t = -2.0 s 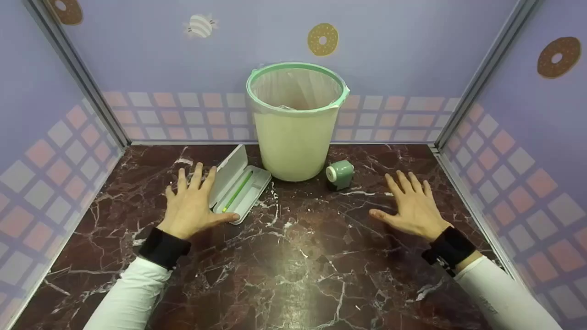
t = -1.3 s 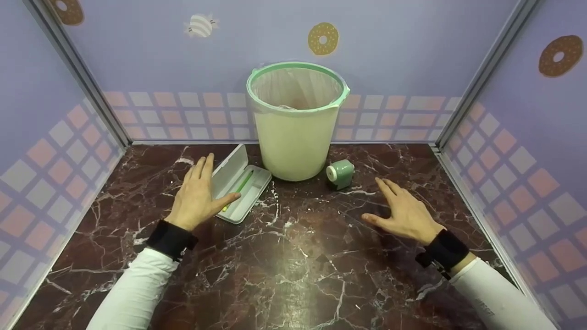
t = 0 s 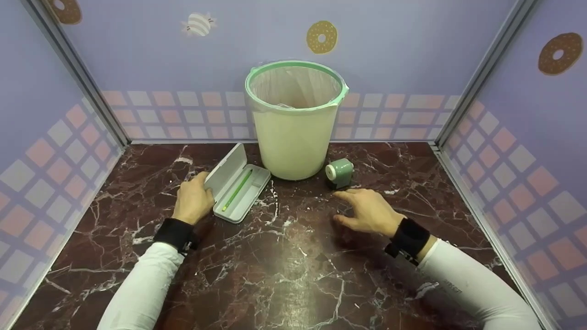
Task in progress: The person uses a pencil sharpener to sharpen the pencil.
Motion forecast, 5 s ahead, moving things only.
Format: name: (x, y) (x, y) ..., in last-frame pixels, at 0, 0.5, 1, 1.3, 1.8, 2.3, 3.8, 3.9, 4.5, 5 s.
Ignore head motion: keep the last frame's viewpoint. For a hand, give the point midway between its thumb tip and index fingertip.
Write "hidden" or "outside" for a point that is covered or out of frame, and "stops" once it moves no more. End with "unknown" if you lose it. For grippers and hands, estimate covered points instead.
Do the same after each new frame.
white pencil case: (238, 186) (244, 192) (261, 203) (271, 206) (285, 214) (297, 219) (305, 218) (305, 219) (298, 212) (292, 210)
green pencil: (238, 190) (244, 196) (260, 204) (269, 208) (284, 214) (295, 221) (299, 220) (300, 219) (296, 217) (295, 214)
left hand: (206, 179) (213, 186) (230, 192) (240, 194) (255, 197) (269, 200) (273, 199) (273, 199) (264, 191) (261, 189)
right hand: (331, 201) (330, 202) (330, 203) (328, 204) (324, 208) (318, 211) (322, 215) (321, 215) stops

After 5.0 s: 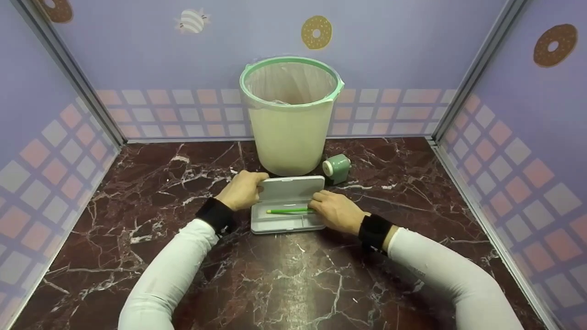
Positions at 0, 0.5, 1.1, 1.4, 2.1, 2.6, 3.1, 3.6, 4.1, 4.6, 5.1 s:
green pencil: (293, 211) (295, 210) (294, 205) (295, 203) (294, 198) (281, 201) (277, 203) stops
green crank pencil sharpener: (337, 169) (337, 169) (337, 169) (337, 169) (337, 169) (337, 169) (337, 169) (338, 169) (336, 171) (339, 176) (346, 178)
left hand: (258, 186) (260, 183) (284, 183) (296, 198) (287, 197) (277, 200) (275, 201) stops
right hand: (315, 208) (317, 209) (311, 206) (305, 203) (309, 193) (326, 181) (335, 167) (333, 163) (326, 169) (332, 174) (339, 178)

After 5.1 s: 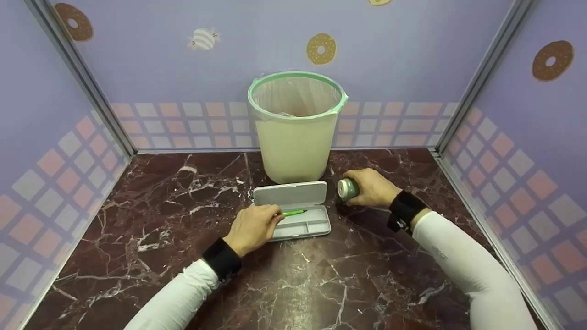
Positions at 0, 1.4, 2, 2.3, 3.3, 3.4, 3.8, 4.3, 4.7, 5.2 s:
green pencil: (282, 214) (297, 224) (306, 227) (309, 227) (314, 226) (315, 226) (319, 226) stops
green crank pencil sharpener: (350, 189) (352, 224) stops
left hand: (279, 214) (293, 223) (303, 227) (306, 226) (310, 225) (310, 225) (313, 225) (317, 225) (318, 226) (322, 226)
right hand: (343, 188) (345, 225) (342, 227) stops

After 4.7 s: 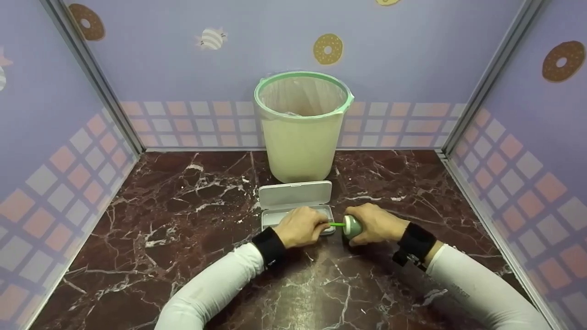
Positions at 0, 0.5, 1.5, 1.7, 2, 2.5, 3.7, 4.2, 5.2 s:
green pencil: (325, 224) (324, 224) (323, 224) (321, 224) (321, 224) (315, 223) stops
green crank pencil sharpener: (354, 227) (354, 227) (354, 227) (353, 227) (354, 227) (361, 226) stops
left hand: (322, 225) (326, 225) (325, 226) (327, 225) (331, 222) (356, 221) (357, 229) stops
right hand: (347, 230) (347, 230) (345, 230) (345, 230) (342, 225) (355, 225) (382, 239) (381, 216) (374, 241)

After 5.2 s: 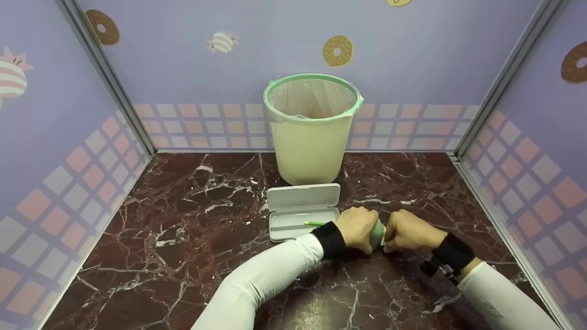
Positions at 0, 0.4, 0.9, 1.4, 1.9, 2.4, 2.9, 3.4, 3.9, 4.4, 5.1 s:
right hand: (383, 245) (388, 243) (387, 227) (389, 223) (386, 217) (385, 233) (384, 244) (394, 244) (395, 233) (393, 220) (390, 215)

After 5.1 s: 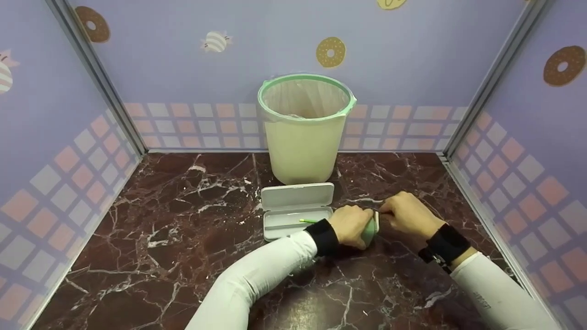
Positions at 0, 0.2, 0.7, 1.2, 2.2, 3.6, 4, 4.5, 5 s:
right hand: (382, 214) (379, 213) (384, 226) (382, 239) (382, 240) (380, 215) (375, 225) (376, 234) (377, 238)

